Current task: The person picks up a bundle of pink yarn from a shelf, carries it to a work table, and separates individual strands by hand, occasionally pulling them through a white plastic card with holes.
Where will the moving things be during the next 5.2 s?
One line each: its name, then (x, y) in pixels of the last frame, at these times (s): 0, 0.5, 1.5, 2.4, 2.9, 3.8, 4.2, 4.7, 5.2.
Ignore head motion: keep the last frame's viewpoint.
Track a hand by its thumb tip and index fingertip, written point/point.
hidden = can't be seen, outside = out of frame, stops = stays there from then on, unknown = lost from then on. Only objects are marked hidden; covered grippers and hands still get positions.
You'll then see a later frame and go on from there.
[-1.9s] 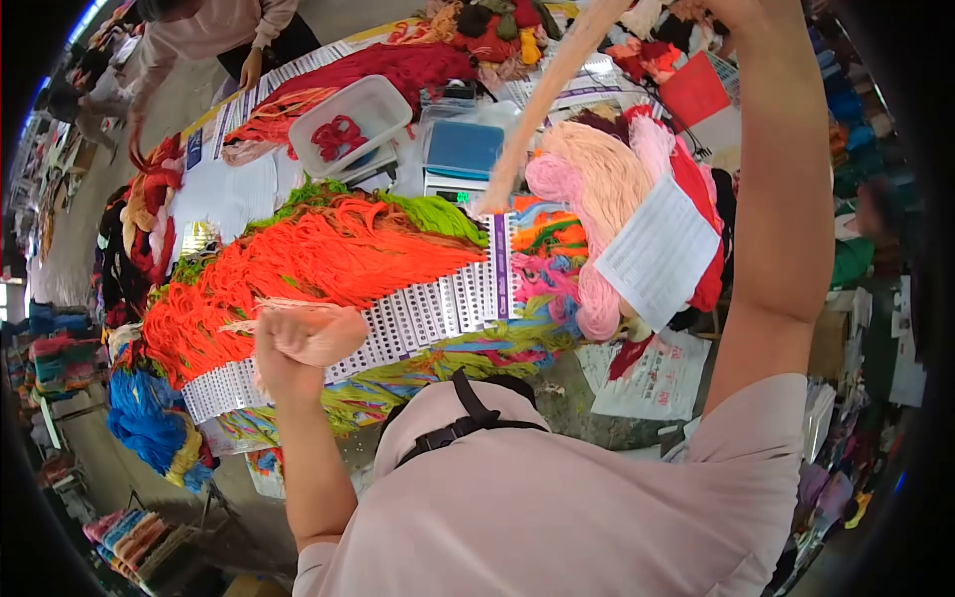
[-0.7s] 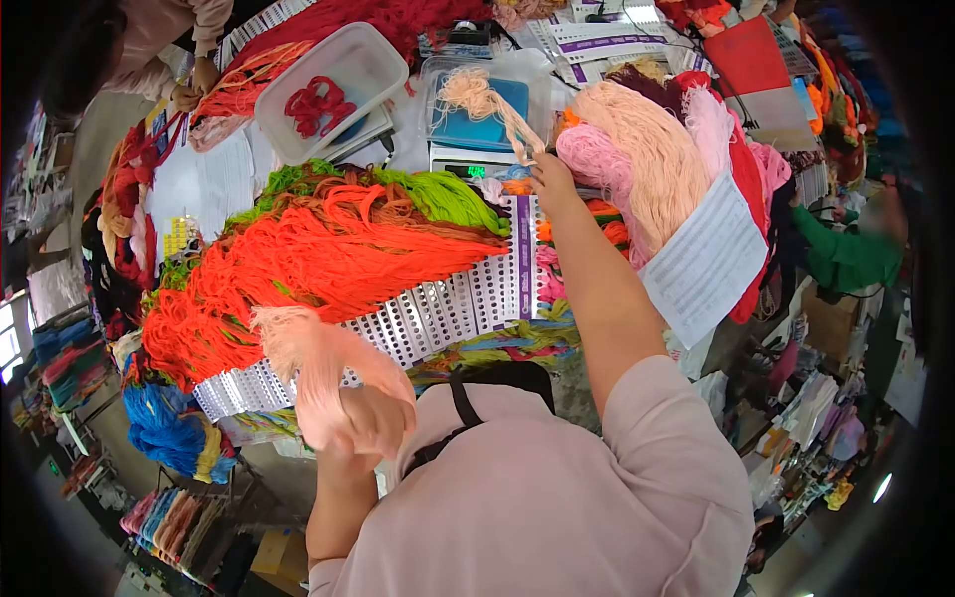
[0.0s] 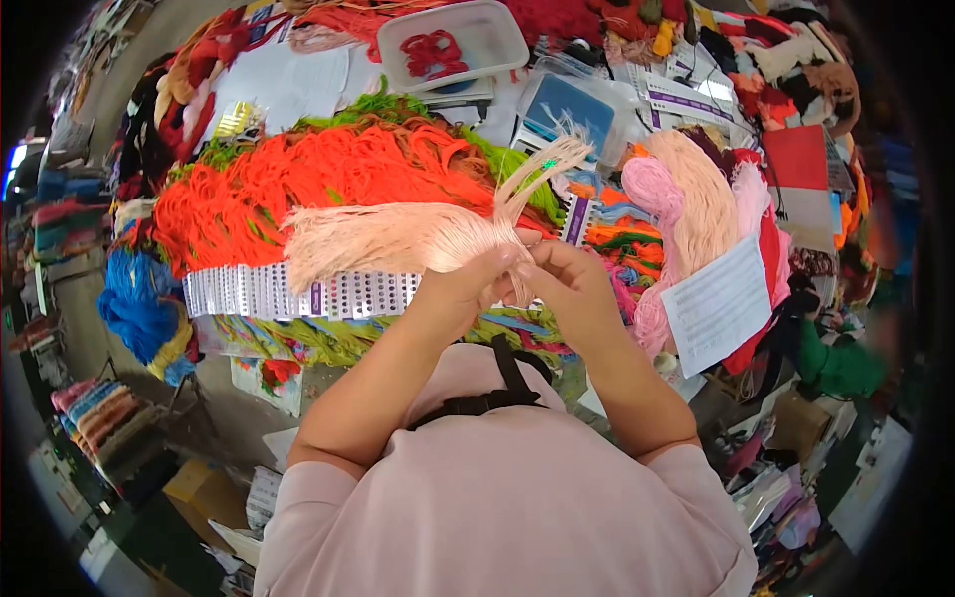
large peach yarn bundle: (418, 239) (378, 322) (283, 329) (298, 255) (394, 209) (418, 201) (389, 204) (322, 291) (296, 326)
small bunch of peach yarn strands: (525, 182) (479, 309) (617, 207) (737, 107) (584, 101) (588, 115) (576, 129) (449, 282) (417, 337)
left hand: (503, 245)/(528, 230) (462, 361)/(490, 282) (174, 358)/(164, 330) (225, 276)/(232, 292) (389, 253)/(397, 269) (417, 239)/(425, 248) (437, 224)/(462, 215) (380, 307)/(415, 286) (353, 348)/(392, 321)
right hand: (521, 271)/(511, 269) (501, 353)/(493, 350) (783, 178)/(770, 162) unknown

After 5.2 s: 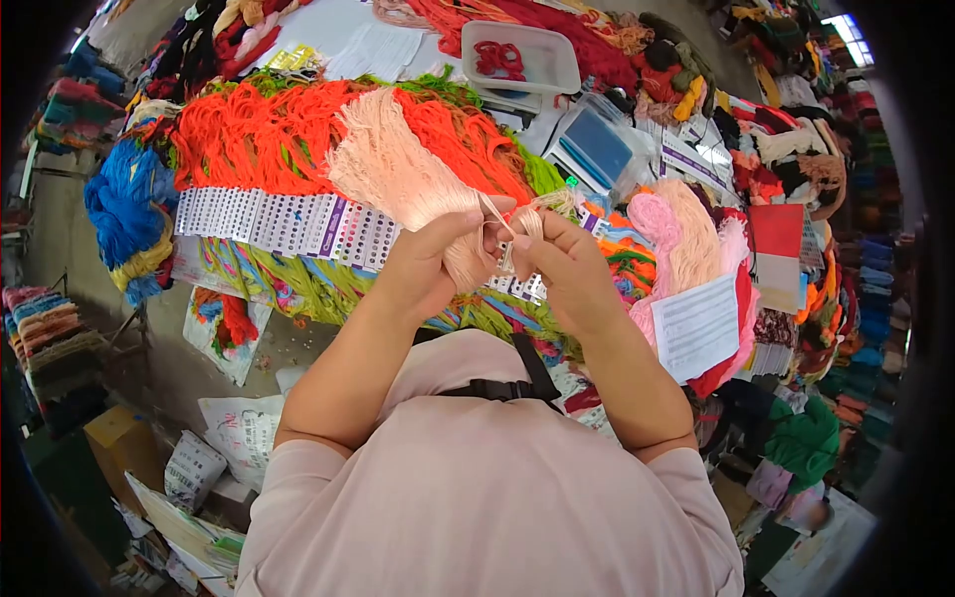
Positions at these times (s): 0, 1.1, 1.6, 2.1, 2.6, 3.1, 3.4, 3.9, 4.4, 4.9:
large peach yarn bundle: (410, 182) (410, 170) (417, 169) (414, 169) (410, 176) (415, 173) (433, 179) (449, 179) (432, 170) (436, 154)
small bunch of peach yarn strands: (530, 218) (526, 204) (535, 205) (549, 204) (528, 211) (581, 209) (546, 177) hidden hidden hidden
small bunch of peach yarn strands: hidden hidden hidden hidden hidden hidden hidden hidden (515, 196) (540, 190)
left hand: (471, 211)/(505, 204) (482, 203)/(510, 183) (481, 202)/(519, 191) (474, 212)/(511, 192) (484, 212)/(512, 181) (456, 245)/(493, 237) (484, 206)/(527, 190) (504, 187)/(549, 165) (505, 216)/(522, 176) (487, 242)/(520, 214)
right hand: (520, 240)/(504, 240) (516, 218)/(499, 226) (507, 218)/(505, 224) (534, 224)/(528, 223) (507, 232)/(522, 247) (644, 182)/(626, 183) (549, 187)/(528, 199) (521, 232)/(521, 227) (537, 217)/(534, 228) (586, 181)/(581, 194)

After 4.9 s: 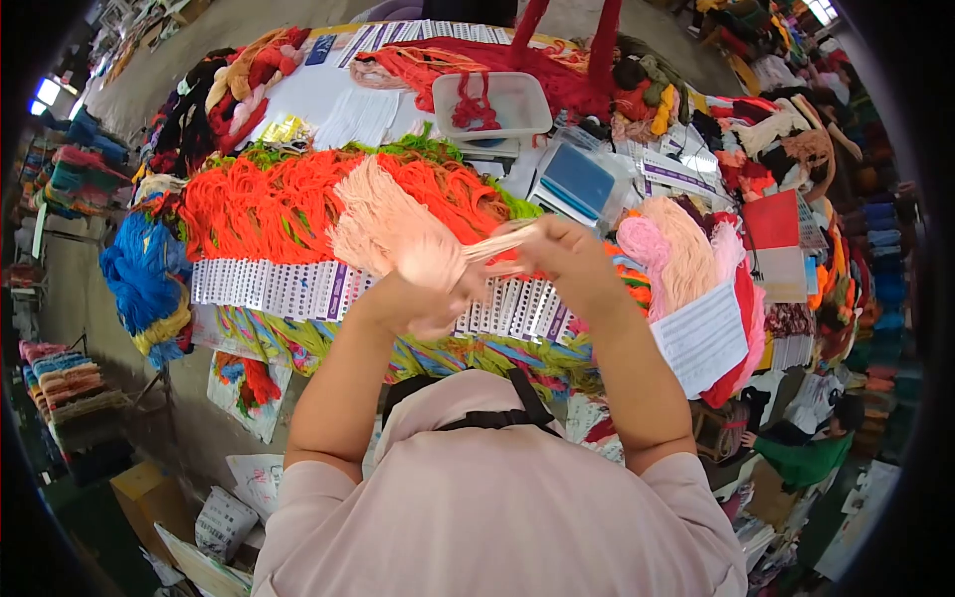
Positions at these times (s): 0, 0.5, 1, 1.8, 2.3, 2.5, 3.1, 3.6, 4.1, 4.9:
large peach yarn bundle: (400, 231) (320, 270) (285, 193) (407, 199) (439, 180) (437, 179) (457, 175) (429, 227) (413, 256) (382, 254)
small bunch of peach yarn strands: (500, 246) (626, 274) (757, 203) (575, 160) (581, 171) (582, 171) (586, 156) (517, 238) (514, 260) (521, 254)
left hand: (452, 303)/(483, 271) (141, 226)/(138, 214) (212, 153)/(219, 149) (383, 228)/(391, 241) (413, 199)/(422, 212) (412, 202)/(422, 213) (480, 213)/(500, 220) (507, 241)/(524, 225) (500, 281)/(521, 253) (416, 247)/(442, 222)
right hand: (534, 233)/(531, 246) (776, 272)/(776, 281) (813, 172)/(804, 165) (609, 190)/(606, 192) (610, 227)/(602, 232) (608, 222)/(600, 227) (616, 191)/(611, 194) (534, 260)/(521, 264) (529, 287)/(522, 288) (545, 185)/(526, 189)

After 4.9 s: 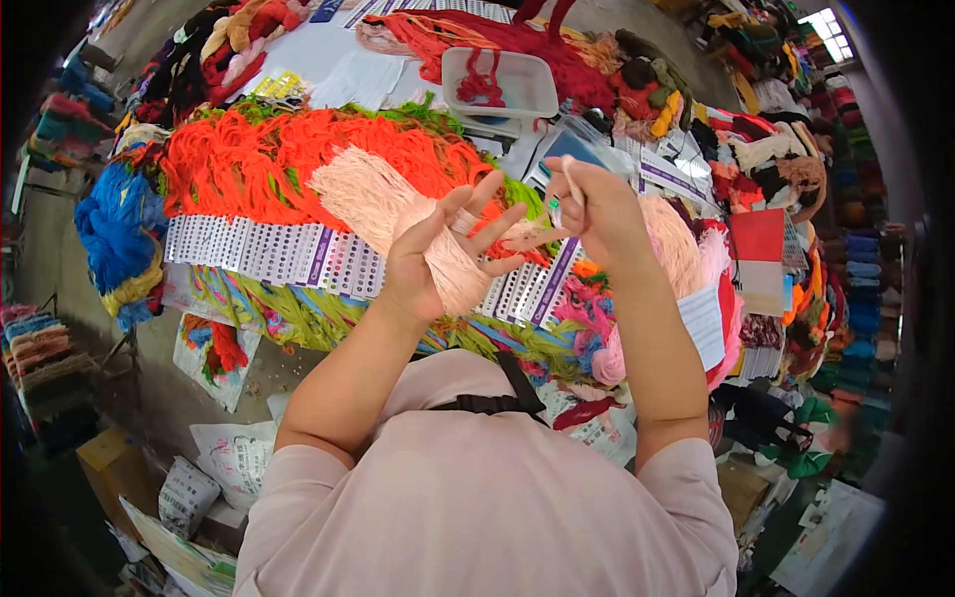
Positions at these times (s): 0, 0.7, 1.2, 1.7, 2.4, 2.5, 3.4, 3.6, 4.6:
large peach yarn bundle: (400, 213) (413, 207) (414, 205) (422, 200) (269, 244) (249, 223) (455, 165) (470, 164) (460, 164)
small bunch of peach yarn strands: hidden hidden (492, 219) (506, 211) (650, 291) (692, 295) (578, 156) stops
left hand: (439, 209)/(470, 186) (467, 194)/(513, 174) (483, 244)/(509, 206) (481, 242)/(515, 216) (127, 190)/(126, 206) (145, 157)/(140, 170) (423, 190)/(431, 209) (435, 178)/(445, 192) (468, 194)/(484, 200)
right hand: (574, 165)/(551, 167) (496, 254)/(500, 241) (524, 229)/(520, 228) (539, 210)/(532, 216) (777, 286)/(780, 298) (794, 259)/(795, 266) (610, 187)/(614, 187) (605, 231)/(597, 233) (607, 212)/(604, 219)

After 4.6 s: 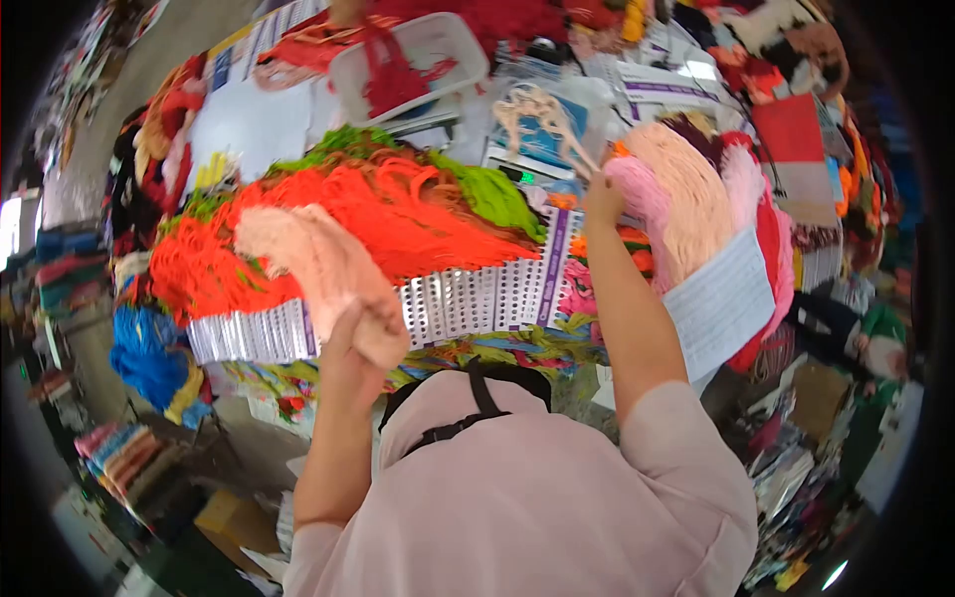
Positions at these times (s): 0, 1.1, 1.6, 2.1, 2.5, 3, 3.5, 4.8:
large peach yarn bundle: (328, 272) (253, 389) (243, 395) (230, 421) (237, 413) (237, 405) (239, 405) (218, 353)
small bunch of peach yarn strands: (540, 119) (371, 356) (436, 258) (335, 339) hidden hidden hidden hidden
small bunch of peach yarn strands: hidden hidden hidden hidden hidden (288, 411) (293, 422) (696, 241)
left hand: (351, 304)/(375, 296) (292, 396)/(321, 359) (296, 419)/(317, 404) (247, 415)/(244, 412) (253, 413)/(266, 391) (279, 430)/(296, 373) (276, 432)/(286, 358) (112, 401)/(103, 391)
right hand: (589, 175)/(590, 183) (354, 405)/(365, 403) (443, 217)/(405, 240) (264, 351)/(283, 340) (307, 429)/(306, 413) (319, 409)/(320, 400) (321, 431)/(336, 424) (835, 237)/(838, 247)

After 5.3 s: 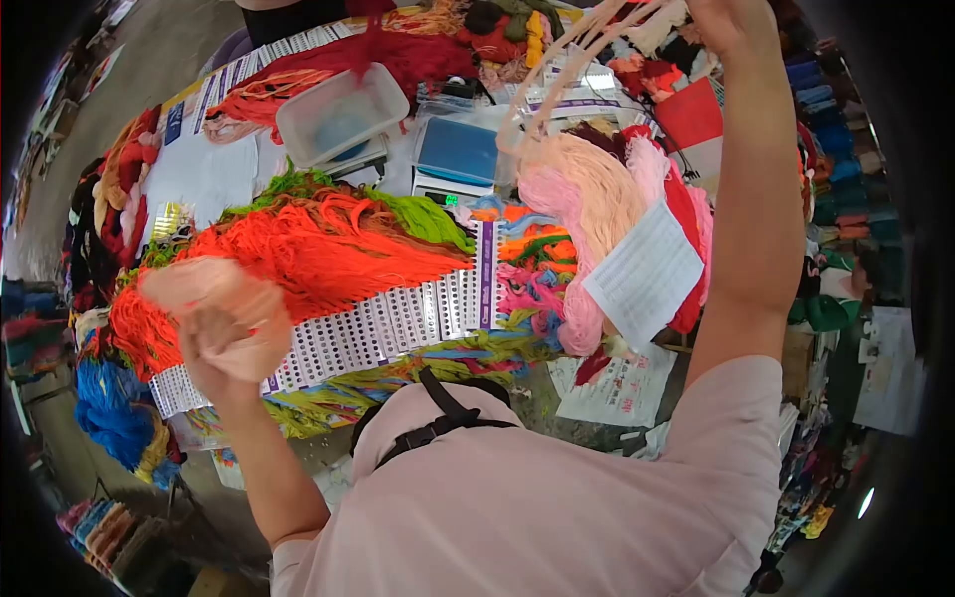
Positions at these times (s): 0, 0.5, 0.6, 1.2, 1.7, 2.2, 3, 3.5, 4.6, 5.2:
large peach yarn bundle: (231, 306) (281, 285) (283, 277) (291, 262) (279, 269) (240, 354) (225, 392) (211, 396) (211, 400) (215, 384)
small bunch of peach yarn strands: (564, 63) (471, 147) (471, 147) (472, 145) (463, 143) (344, 298) (333, 331) (389, 236) hidden hidden
left hand: (187, 316)/(195, 341) (273, 310)/(283, 321) (269, 303)/(280, 314) (300, 293)/(313, 295) (305, 282)/(328, 276) (277, 343)/(310, 305) (262, 382)/(289, 343) (238, 394)/(242, 381) (216, 415)/(238, 363) (263, 394)/(256, 328)
right hand: outside (495, 187)/(494, 184) (495, 209)/(493, 207) (498, 188)/(498, 191) (505, 161)/(496, 170) (327, 353)/(326, 345) (303, 387)/(309, 380) (374, 154)/(347, 163) (287, 386)/(274, 373) (278, 373)/(279, 370)

